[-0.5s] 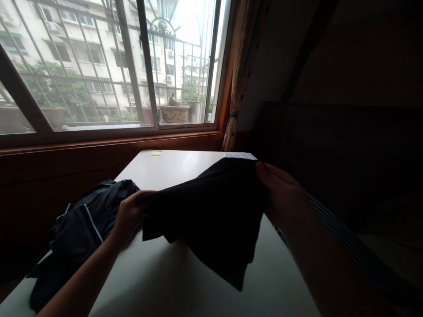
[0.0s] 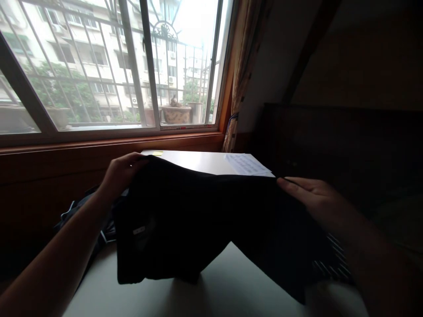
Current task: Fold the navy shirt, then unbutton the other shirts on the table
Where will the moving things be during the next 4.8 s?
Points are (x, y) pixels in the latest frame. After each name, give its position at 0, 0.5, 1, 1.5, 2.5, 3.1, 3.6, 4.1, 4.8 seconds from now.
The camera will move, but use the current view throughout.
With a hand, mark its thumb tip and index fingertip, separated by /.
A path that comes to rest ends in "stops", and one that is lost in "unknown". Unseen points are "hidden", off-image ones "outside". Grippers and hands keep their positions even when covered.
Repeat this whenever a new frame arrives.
black collared shirt: (215, 220) (230, 229) (231, 231) (217, 241) (205, 257) (207, 261) (209, 260) (204, 259) (199, 259)
left hand: (148, 163)/(148, 161) (206, 247)/(211, 231) (178, 254)/(186, 257) (142, 226)/(151, 231) unknown
right hand: (274, 183)/(266, 185) (263, 187)/(260, 189) (277, 185)/(276, 188) (278, 228)/(270, 221) (276, 216)/(266, 209) (212, 236)/(204, 219) (251, 209)/(251, 207) (226, 209)/(221, 209) (189, 216)/(186, 202)

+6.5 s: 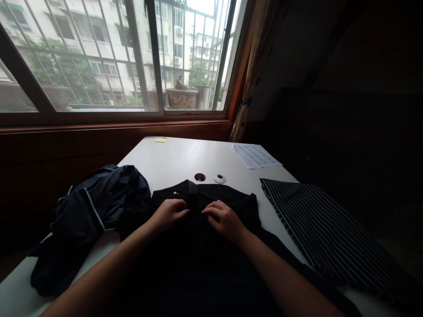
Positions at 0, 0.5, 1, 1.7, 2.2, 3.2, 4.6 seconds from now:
left hand: (190, 211)/(187, 213) (196, 207)/(189, 211) (196, 211)/(191, 212) (196, 210)/(193, 211) (196, 218)/(191, 219) (197, 217)/(191, 220) (196, 220)/(194, 220)
right hand: (208, 215)/(201, 215) (201, 217)/(201, 215) (199, 223)/(201, 219) (199, 222)/(204, 223) (200, 221)/(203, 222) stops

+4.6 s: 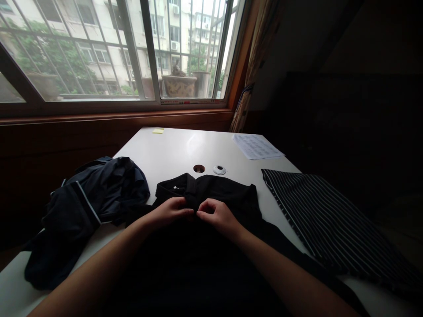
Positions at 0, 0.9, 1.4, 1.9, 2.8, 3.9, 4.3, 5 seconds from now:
left hand: (195, 212)/(193, 212) (193, 216)/(198, 209) (197, 214)/(195, 211) (195, 211)/(193, 207) (194, 200)/(192, 201) (181, 196)/(185, 190) (181, 195)/(183, 196) (178, 192)/(182, 186)
right hand: (198, 213)/(199, 214) (199, 212)/(200, 213) (199, 212)/(199, 213) (201, 208)/(204, 211) (206, 209)/(209, 213) (207, 206)/(209, 212) (206, 205)/(209, 212) (199, 222)/(195, 217)

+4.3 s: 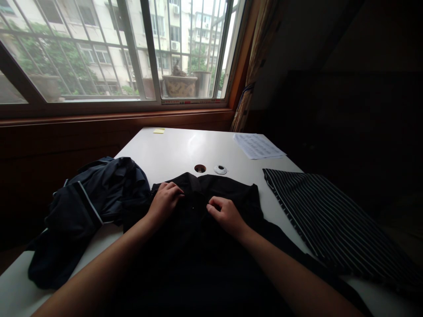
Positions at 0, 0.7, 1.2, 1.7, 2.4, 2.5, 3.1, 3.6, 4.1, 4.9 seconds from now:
left hand: (182, 195)/(184, 195) (179, 192)/(183, 186) (188, 207)/(194, 211) (196, 223)/(189, 229) (199, 227)/(197, 226) (199, 225)/(197, 224) (201, 216)/(198, 216) (201, 217)/(198, 216) (202, 218)/(197, 217) (201, 216)/(199, 215)
right hand: (208, 205)/(210, 212) (200, 221)/(197, 217) (203, 221)/(200, 219) (202, 229)/(201, 225) (203, 228)/(202, 226) (203, 227)/(202, 226) (203, 218)/(204, 218) (204, 218)/(205, 217) (203, 219)/(204, 219) (203, 216)/(203, 216)

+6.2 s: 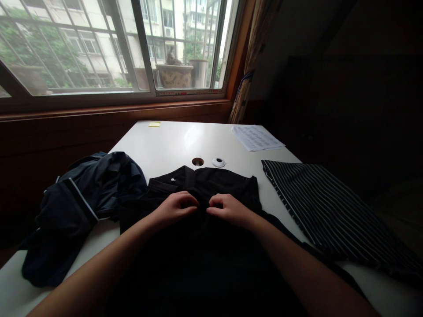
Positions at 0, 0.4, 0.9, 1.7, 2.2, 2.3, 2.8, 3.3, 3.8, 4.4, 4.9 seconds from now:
left hand: (198, 208)/(199, 206) (198, 210)/(200, 208) (198, 222)/(200, 216) (198, 220)/(199, 218) (198, 218)/(200, 217) (199, 218)/(200, 216) (188, 204)/(192, 195) (168, 184)/(170, 179) (180, 189)/(183, 184) (184, 194)/(191, 187) (186, 198)/(190, 191)
right hand: (207, 211)/(210, 213) (211, 203)/(213, 211) (208, 202)/(206, 204) (207, 204)/(205, 205) (208, 204)/(205, 205) (208, 205)/(205, 205) (227, 186)/(223, 181) (222, 192)/(220, 178) (198, 224)/(187, 205) (223, 195)/(213, 176) (224, 195)/(215, 191)

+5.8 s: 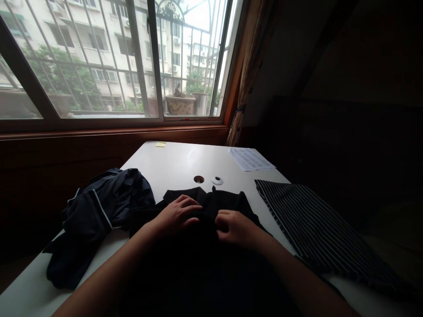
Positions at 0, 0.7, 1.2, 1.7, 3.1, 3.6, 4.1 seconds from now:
black collared shirt: (205, 260) (202, 239) (123, 221) (95, 214) (105, 214) (98, 207) (95, 209)
left hand: (198, 220)/(204, 207) (206, 252)/(198, 209) unknown
right hand: (219, 231)/(222, 232) (216, 159)/(203, 158) (219, 185)/(216, 180) (219, 210)/(215, 207) (216, 218)/(211, 217) (252, 193)/(250, 189) (278, 201)/(277, 207)

